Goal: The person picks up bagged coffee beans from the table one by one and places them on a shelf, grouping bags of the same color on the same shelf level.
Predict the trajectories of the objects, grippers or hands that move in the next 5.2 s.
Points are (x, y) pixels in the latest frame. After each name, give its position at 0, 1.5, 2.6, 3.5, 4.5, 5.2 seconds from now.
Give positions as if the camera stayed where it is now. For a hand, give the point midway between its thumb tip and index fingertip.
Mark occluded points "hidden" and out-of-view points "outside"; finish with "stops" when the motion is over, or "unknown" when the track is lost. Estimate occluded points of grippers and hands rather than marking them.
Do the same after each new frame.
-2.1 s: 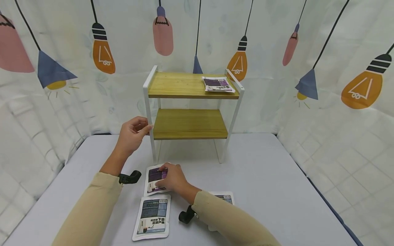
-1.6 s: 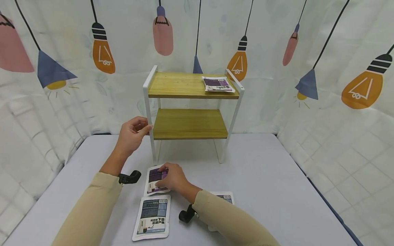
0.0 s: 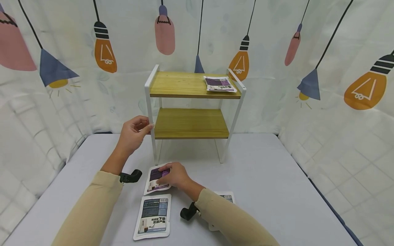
white coffee bag with purple label: (159, 179) (164, 178) (167, 177) (169, 175) (174, 171) (177, 167)
right hand: (150, 179) (155, 178) (159, 177) (161, 174) (167, 169) (170, 165)

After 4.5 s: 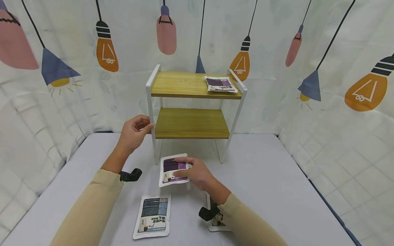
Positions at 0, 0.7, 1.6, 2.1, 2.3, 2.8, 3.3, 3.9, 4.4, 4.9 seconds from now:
white coffee bag with purple label: (174, 170) (177, 166) (180, 159) (180, 156) (180, 155) (180, 152) (180, 148) (180, 142) (181, 138) (180, 135)
right hand: (167, 168) (171, 165) (173, 157) (174, 153) (174, 152) (174, 149) (175, 145) (174, 139) (175, 136) (175, 132)

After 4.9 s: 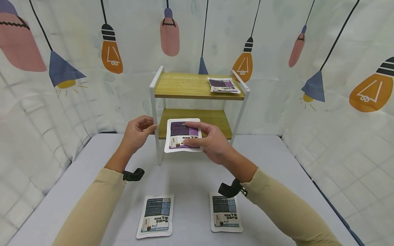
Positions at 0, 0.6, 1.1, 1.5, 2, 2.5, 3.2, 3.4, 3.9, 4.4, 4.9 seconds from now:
white coffee bag with purple label: (183, 135) (182, 130) (180, 125) (179, 121) (177, 114) (177, 111) (176, 105) (175, 103) (175, 101) (174, 100) (173, 98)
right hand: (178, 132) (177, 126) (175, 121) (174, 116) (173, 110) (172, 107) (171, 100) (170, 99) stops

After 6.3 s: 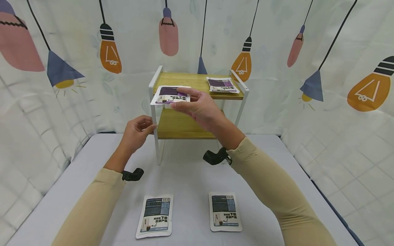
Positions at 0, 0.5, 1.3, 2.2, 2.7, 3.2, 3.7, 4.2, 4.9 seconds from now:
white coffee bag with purple label: (172, 95) (172, 94) (173, 91) (173, 90) (173, 88) (174, 88) stops

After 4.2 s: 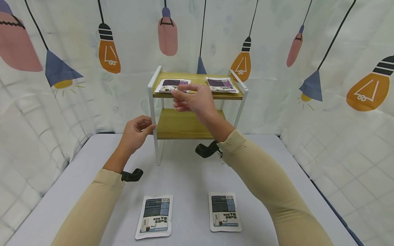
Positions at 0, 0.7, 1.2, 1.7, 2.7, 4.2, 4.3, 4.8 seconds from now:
right hand: (166, 89) (166, 90) (165, 89) (166, 88) (176, 104) (210, 164) (212, 168) (216, 182)

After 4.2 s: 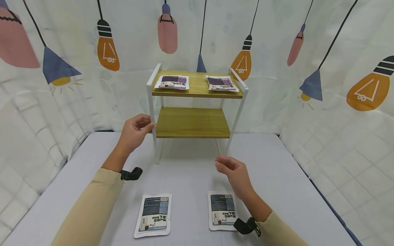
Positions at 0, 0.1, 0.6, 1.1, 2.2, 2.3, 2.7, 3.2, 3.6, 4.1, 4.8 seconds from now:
right hand: (210, 163) (212, 167) (215, 181) (218, 193) (222, 202) (222, 203) (219, 205) stops

